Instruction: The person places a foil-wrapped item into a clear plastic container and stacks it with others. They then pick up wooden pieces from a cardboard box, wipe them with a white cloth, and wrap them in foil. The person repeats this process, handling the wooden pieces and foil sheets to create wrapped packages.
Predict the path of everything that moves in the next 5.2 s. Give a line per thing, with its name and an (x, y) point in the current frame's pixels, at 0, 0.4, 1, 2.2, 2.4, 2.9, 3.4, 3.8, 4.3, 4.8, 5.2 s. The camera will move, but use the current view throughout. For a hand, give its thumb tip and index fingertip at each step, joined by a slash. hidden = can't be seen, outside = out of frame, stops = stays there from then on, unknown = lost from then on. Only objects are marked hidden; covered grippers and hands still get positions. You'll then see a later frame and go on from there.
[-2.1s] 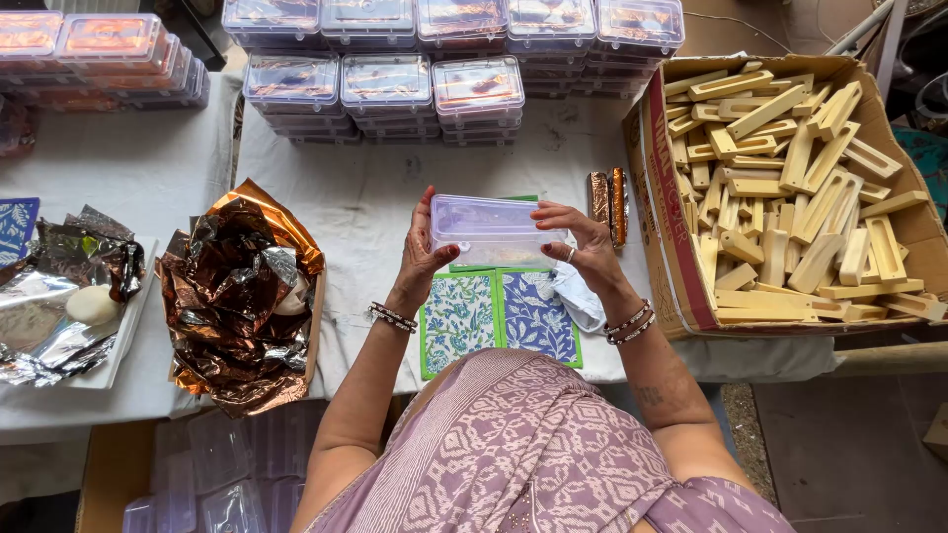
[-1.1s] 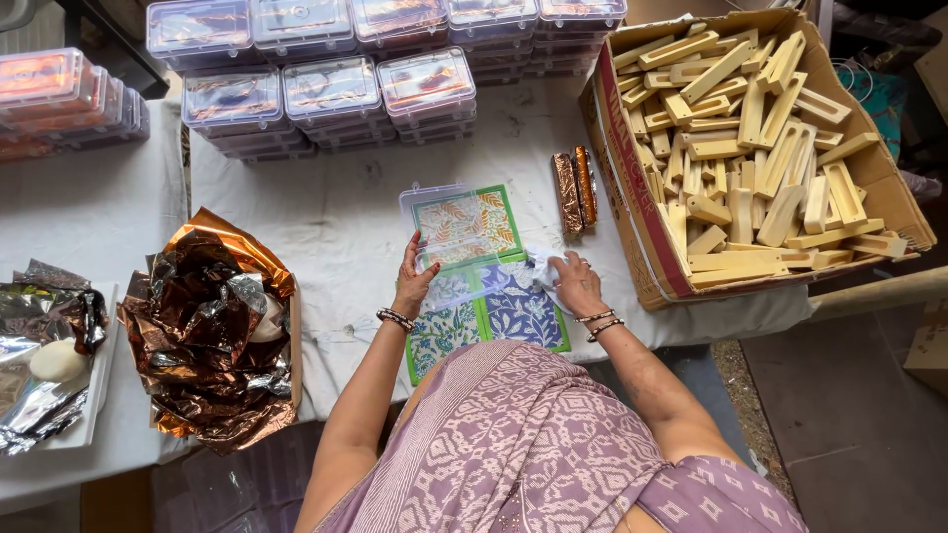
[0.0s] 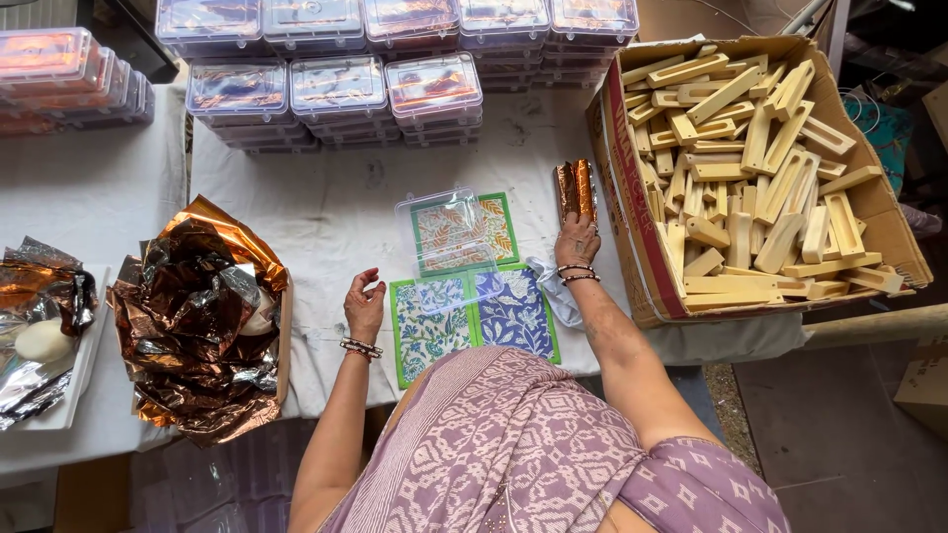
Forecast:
clear plastic hinged container: (452, 266) (452, 266) (452, 266) (437, 275) stops
dark copper foil-wrapped bar: (564, 192) (563, 204) (470, 261) (444, 296) (445, 297) (443, 298) (452, 297) stops
bright orange foil-wrapped bar: (584, 190) (584, 190) (584, 190) (584, 190) (584, 190) (584, 190) (570, 192) (579, 197) (455, 237) (444, 260) (435, 248)
left hand: (385, 283)/(377, 270) (392, 279)/(387, 266) (429, 265)/(419, 228) (415, 309)/(402, 284) (415, 309)/(402, 284) (415, 310)/(404, 284) (395, 303)/(389, 292) (390, 306)/(383, 295) (410, 268)/(389, 221) (415, 269)/(419, 242) (419, 259)/(407, 236)
right hand: (561, 233)/(571, 221) (566, 227)/(578, 219) (511, 255)/(499, 253) (468, 284)/(475, 279) (469, 285)/(473, 284) (471, 288)/(469, 282) (556, 224)/(571, 211) (568, 223)/(584, 211) (502, 257)/(486, 247) (495, 275)/(475, 270) (489, 266)/(476, 245)

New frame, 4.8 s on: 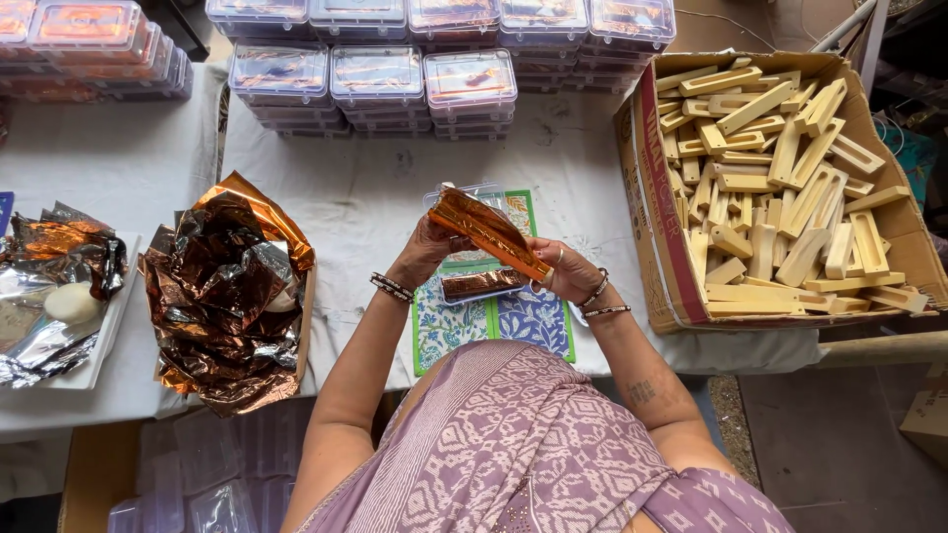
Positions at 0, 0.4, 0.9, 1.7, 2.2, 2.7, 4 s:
clear plastic hinged container: (478, 269) (478, 269) (478, 269) (478, 269) (476, 253) (473, 252) (477, 245)
bright orange foil-wrapped bar: (490, 234) (483, 221) (490, 227) (482, 254) (482, 262) (477, 264) (471, 255)
left hand: (464, 239)/(469, 214) (469, 230)/(458, 208) (461, 227)/(453, 217) (460, 267)/(454, 250) (454, 275)/(449, 259) (452, 274)/(444, 263) (442, 268)/(442, 237)
right hand: (542, 250)/(519, 246) (537, 241)/(524, 221) (545, 224)/(534, 211) (518, 243)/(514, 240) (508, 262)/(509, 246) (502, 258)/(504, 246) (501, 252)/(506, 250)

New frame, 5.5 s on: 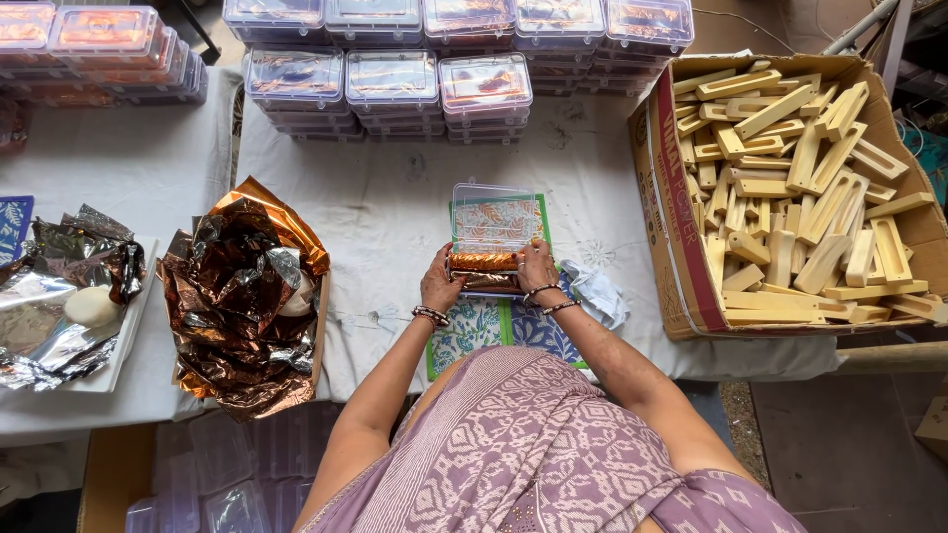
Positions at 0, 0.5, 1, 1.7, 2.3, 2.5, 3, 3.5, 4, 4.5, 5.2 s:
bright orange foil-wrapped bar: (484, 262) (486, 261) (486, 260) (486, 260) (485, 262) (485, 262) (486, 260) (483, 257) (487, 254) (488, 249) (498, 231)
left hand: (466, 279)/(450, 240) (467, 278)/(453, 243) (466, 275)/(448, 243) (466, 277)/(449, 246) (465, 277)/(449, 245) (466, 279)/(449, 247) (468, 279)/(449, 247) (465, 278)/(446, 245) (461, 264)/(438, 239) (463, 252)/(461, 235) (480, 249)/(468, 185)
right hand: (516, 254)/(521, 251) (516, 254)/(522, 253) (524, 262)/(516, 249) (526, 261)/(517, 249) (520, 268)/(516, 254) (521, 266)/(517, 252) (525, 265)/(518, 250) (520, 260)/(517, 246) (528, 255)/(520, 241) (521, 251)/(517, 237) (545, 231)/(535, 235)

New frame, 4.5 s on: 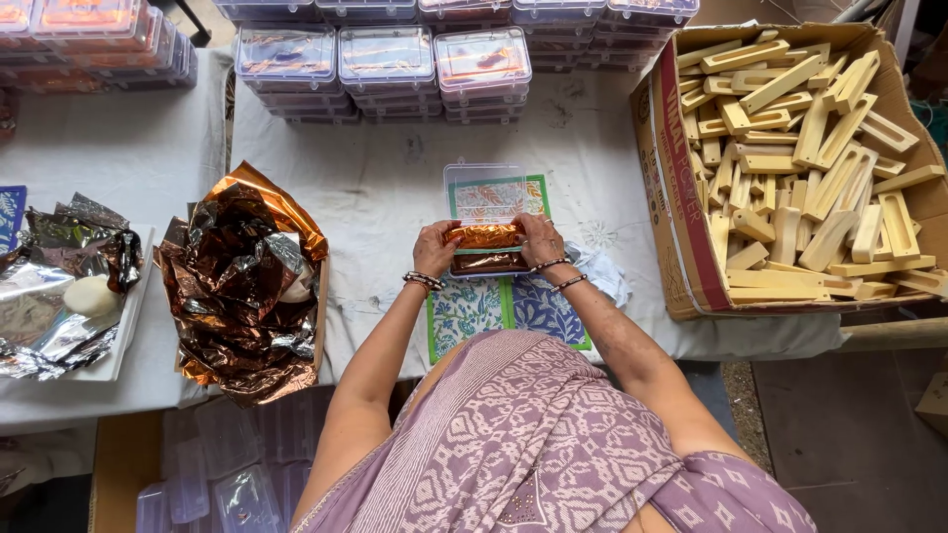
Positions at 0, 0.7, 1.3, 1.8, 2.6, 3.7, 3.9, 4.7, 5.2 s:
bright orange foil-wrapped bar: (486, 235) (495, 217) (509, 212) (510, 206) (502, 211) (489, 245) stops
left hand: (461, 239)/(458, 222) (477, 236)/(464, 171) (478, 212)/(475, 202) (476, 205)/(476, 196) (465, 201)/(466, 198) (466, 253)/(459, 239) (464, 250)/(460, 238) (464, 232)/(435, 207) (441, 217)/(452, 220)
right hand: (519, 236)/(515, 222) (543, 216)/(533, 221) (604, 170)/(548, 161) (584, 192)/(554, 169) (544, 219)/(539, 203) (519, 245)/(520, 232) (518, 242)/(519, 236) (522, 229)/(531, 212) (555, 209)/(527, 216)

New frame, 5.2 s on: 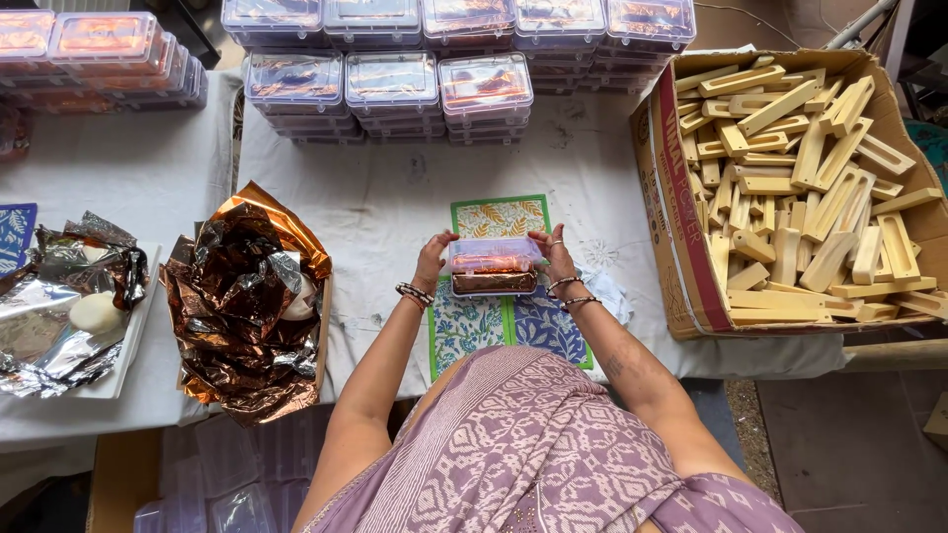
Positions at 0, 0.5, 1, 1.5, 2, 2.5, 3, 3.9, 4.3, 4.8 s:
clear plastic hinged container: (493, 266) (494, 269) (503, 231) (521, 223) (474, 222) (340, 113) (294, 85) (304, 44) (473, 172) (450, 163)
dark copper foil-wrapped bar: (493, 281) (494, 283) (504, 249) (521, 242) (478, 239) (345, 125) (293, 96) (296, 54) (464, 180) (447, 173)
bright orange foil-wrapped bar: (493, 265) (492, 264) (503, 223) (520, 216) (472, 218) (339, 109) (296, 83) (305, 41) (477, 168) (453, 157)
left hand: (446, 232)/(457, 235) (464, 276)/(452, 262) (465, 236)/(455, 217) (473, 243)/(471, 230) (453, 245)/(444, 244) (319, 131)/(318, 137) (281, 104)/(263, 131) (324, 72)/(312, 82) (479, 207)/(467, 200) (458, 193)/(439, 190)
right hand: (559, 224)/(531, 231) (525, 265)/(531, 258) (548, 235)/(545, 225) (566, 229)/(557, 225) (564, 246)/(557, 246) (556, 273)/(559, 266) (549, 275)/(557, 267) (541, 276)/(552, 270) (530, 242)/(523, 244) (534, 283)/(550, 253)

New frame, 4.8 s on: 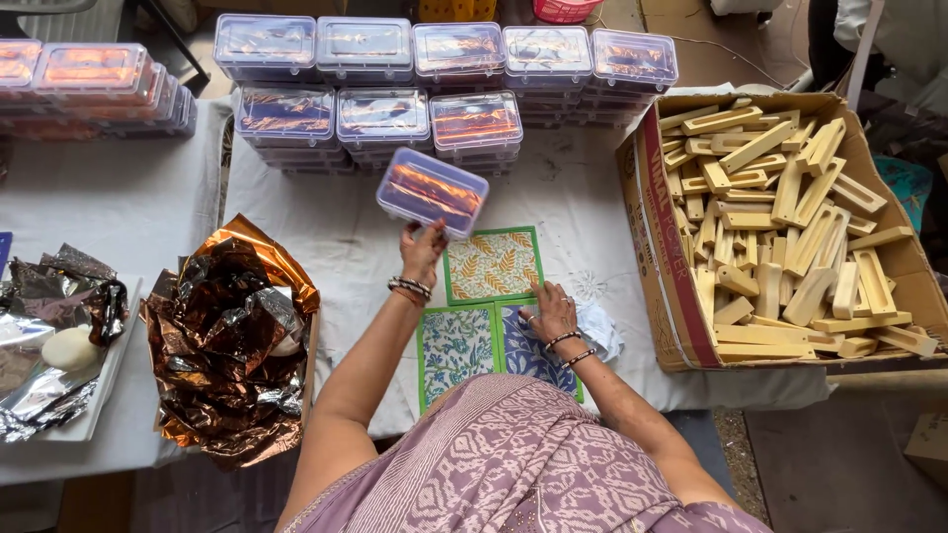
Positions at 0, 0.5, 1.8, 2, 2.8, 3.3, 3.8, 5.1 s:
clear plastic hinged container: (432, 192) (274, 73) (264, 12) stops
dark copper foil-wrapped bar: (428, 204) (273, 80) (251, 9) (251, 9) hidden hidden hidden hidden
bright orange foil-wrapped bar: (436, 187) (274, 69) (250, 8) stops
pale slotted wooden piece: hidden hidden hidden hidden (849, 240) (708, 226) stops
pale slotted wooden piece: hidden hidden hidden hidden hidden hidden (809, 149) (764, 172)
left hand: (441, 221)/(422, 218) (295, 89)/(281, 103) (444, 200)/(434, 184) (480, 321)/(482, 292) (482, 324)/(481, 296) (480, 322)/(476, 298) (484, 324)/(480, 295) (488, 325)/(484, 295)
right hand: (518, 310)/(533, 279) (514, 313)/(526, 281) (511, 302)/(523, 273) (504, 299)/(515, 270) (834, 239)/(863, 234) (670, 261)/(663, 250) (786, 165)/(807, 158) (751, 189)/(778, 161)

